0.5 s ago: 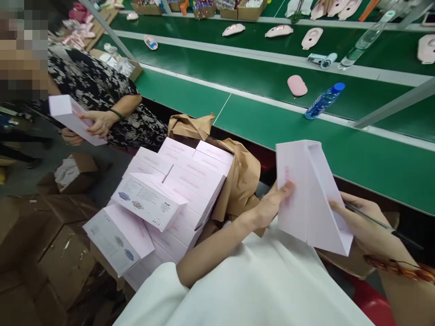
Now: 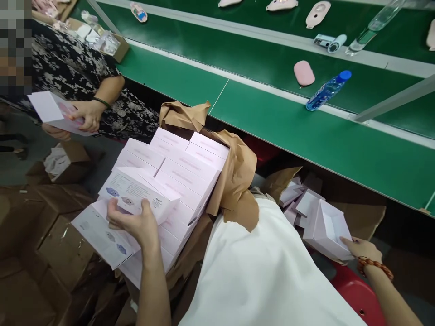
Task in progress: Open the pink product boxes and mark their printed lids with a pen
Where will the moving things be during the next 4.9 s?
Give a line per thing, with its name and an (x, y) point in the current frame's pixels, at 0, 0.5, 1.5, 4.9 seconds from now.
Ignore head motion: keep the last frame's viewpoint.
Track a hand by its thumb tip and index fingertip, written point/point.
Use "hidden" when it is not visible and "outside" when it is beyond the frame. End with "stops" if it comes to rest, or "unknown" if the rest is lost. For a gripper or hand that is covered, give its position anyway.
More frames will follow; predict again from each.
pen: hidden (282, 192) (346, 228) hidden
pink product box: (138, 196) (143, 192) (267, 196) (304, 194)
left hand: (149, 201)/(118, 198) (158, 196)/(140, 204) (270, 215)/(240, 187) (289, 176)/(289, 184)

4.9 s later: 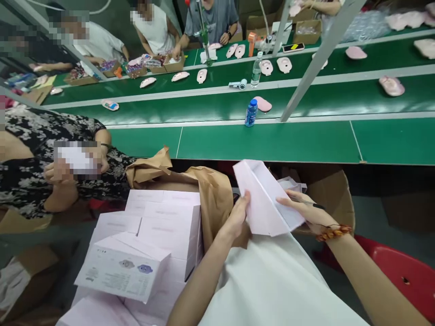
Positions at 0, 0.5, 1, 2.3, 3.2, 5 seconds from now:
pen: hidden hidden (265, 194) (276, 213) (294, 200) (303, 166)
pink product box: (124, 266) (124, 266) (124, 266) (207, 195) (214, 185) (247, 210)
left hand: (250, 186)/(259, 192) (231, 211)/(229, 209) (160, 249)/(154, 252) (212, 215)/(205, 201) (226, 211)/(207, 193) (249, 234)/(223, 203)

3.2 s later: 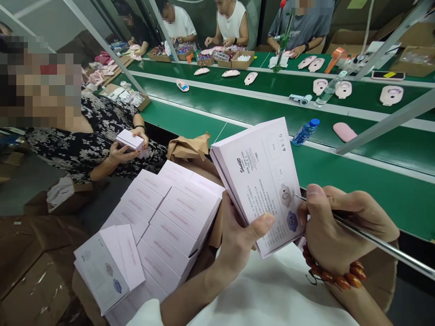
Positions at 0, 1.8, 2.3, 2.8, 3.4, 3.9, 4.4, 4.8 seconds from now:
pen: (367, 235) (396, 206) (388, 214) (297, 250) (348, 245) (311, 230) (285, 219) (258, 224)
pink product box: (262, 186) (283, 223) (267, 216) (255, 198) (300, 223) hidden hidden hidden
left hand: (272, 213)/(248, 190) (282, 245)/(255, 206) (231, 194)/(257, 200) (227, 182)/(260, 185) (289, 208)/(282, 204) (253, 213)/(250, 214) (209, 235)/(216, 235) (169, 242)/(138, 243)
right hand: (299, 186)/(321, 221) (327, 148)/(305, 152) (303, 202)/(305, 201) (288, 223)/(283, 234) (309, 223)/(308, 229) unknown

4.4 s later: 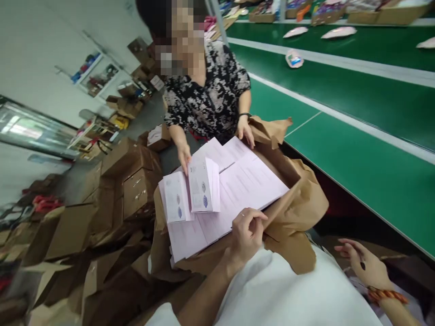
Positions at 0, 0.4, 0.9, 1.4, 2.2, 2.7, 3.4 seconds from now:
pen: (360, 261) (319, 242) (281, 216) outside outside outside hidden
pink product box: (204, 186) (204, 187) (239, 183) (301, 199) (370, 205) (377, 207) (379, 209)
left hand: (260, 219)/(266, 223) (217, 203)/(196, 190) (256, 210)/(217, 185) (298, 207)/(283, 193) (371, 241)/(327, 194) (385, 249)/(329, 196) (388, 253)/(332, 197)
right hand: (335, 231)/(333, 239) (289, 216)/(288, 218) (256, 204)/(258, 183) outside/(380, 215) outside outside outside

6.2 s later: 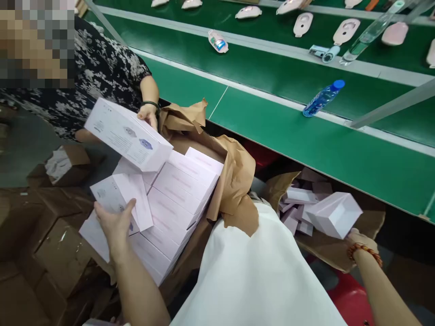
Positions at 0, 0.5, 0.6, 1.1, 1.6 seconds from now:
pen: hidden (265, 199) (241, 205) (252, 192) (310, 216)
pink product box: (122, 203) (71, 254) (44, 264) (177, 201) (186, 180)
left hand: (137, 197)/(101, 199) (108, 239)/(60, 264) (120, 237)/(64, 256) (193, 200)/(198, 176) (213, 181)/(202, 163)

